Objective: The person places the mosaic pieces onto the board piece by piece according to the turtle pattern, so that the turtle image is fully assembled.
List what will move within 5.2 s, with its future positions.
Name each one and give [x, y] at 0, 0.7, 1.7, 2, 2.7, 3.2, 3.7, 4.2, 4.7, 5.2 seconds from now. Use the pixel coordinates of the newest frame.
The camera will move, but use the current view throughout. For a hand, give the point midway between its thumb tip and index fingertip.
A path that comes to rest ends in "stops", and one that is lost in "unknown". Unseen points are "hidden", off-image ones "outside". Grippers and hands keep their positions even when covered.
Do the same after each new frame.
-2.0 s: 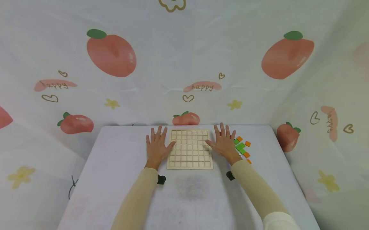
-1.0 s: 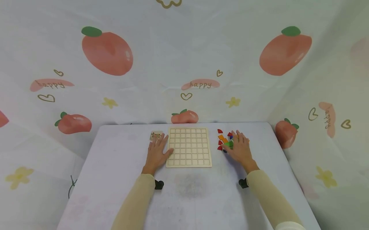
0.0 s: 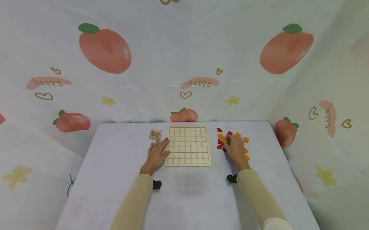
orange square tile: [224, 139] [224, 138] [223, 138] [223, 139] [219, 136] [210, 135] [197, 137] [188, 137] [177, 138] [172, 138]
right hand: [224, 139] [222, 139] [223, 140] [223, 140] [217, 137] [208, 136] [194, 138] [185, 139] [174, 139] [169, 140]

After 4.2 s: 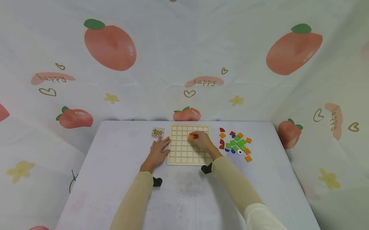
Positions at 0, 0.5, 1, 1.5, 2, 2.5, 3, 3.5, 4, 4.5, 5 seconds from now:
orange square tile: [191, 137] [180, 137] [175, 137] stops
right hand: [187, 138] [176, 138] [171, 138] [172, 138] [172, 138] [178, 136] [182, 137] [193, 136] [206, 134] [217, 134] [223, 136]

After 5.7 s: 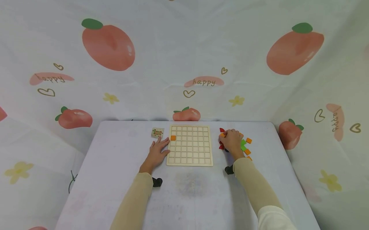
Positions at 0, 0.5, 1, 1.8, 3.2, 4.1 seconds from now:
orange square tile: [223, 135] [220, 133] [212, 132] [191, 134] [179, 137] [179, 138]
right hand: [222, 137] [219, 134] [209, 133] [188, 135] [175, 138] [178, 134]

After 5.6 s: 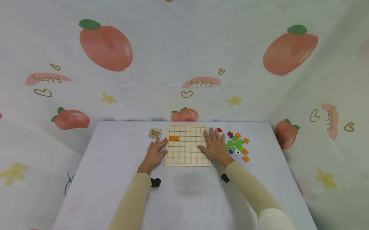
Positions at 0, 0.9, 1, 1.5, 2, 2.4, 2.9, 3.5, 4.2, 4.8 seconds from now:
red quarter-circle tile: [219, 142] [219, 142] [219, 142] [220, 141] [217, 139] [212, 135] [200, 132] [184, 131] [178, 131] [177, 132]
right hand: [200, 138] [217, 139] [218, 140] [218, 142] [215, 140] [209, 136] [196, 133] [180, 133] [173, 133] [173, 133]

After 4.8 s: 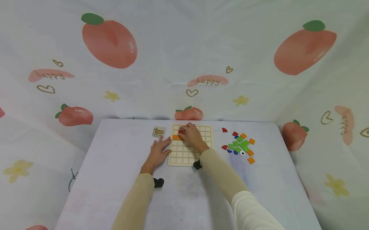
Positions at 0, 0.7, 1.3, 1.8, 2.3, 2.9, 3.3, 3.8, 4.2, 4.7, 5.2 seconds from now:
green square tile: [231, 146] [231, 146] [231, 146] [231, 146] [231, 146] [231, 146] [232, 145] [231, 144] [228, 141] [214, 139] [199, 138]

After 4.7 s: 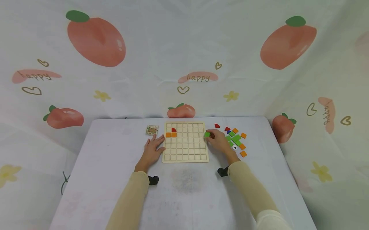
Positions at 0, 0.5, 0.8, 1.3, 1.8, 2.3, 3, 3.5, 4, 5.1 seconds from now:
green square tile: [207, 135] [192, 135] [186, 136] [175, 137] [173, 139] stops
right hand: [204, 135] [189, 137] [183, 137] [171, 139] [170, 140] [170, 141] [174, 139] [181, 137] [194, 135] [221, 135]

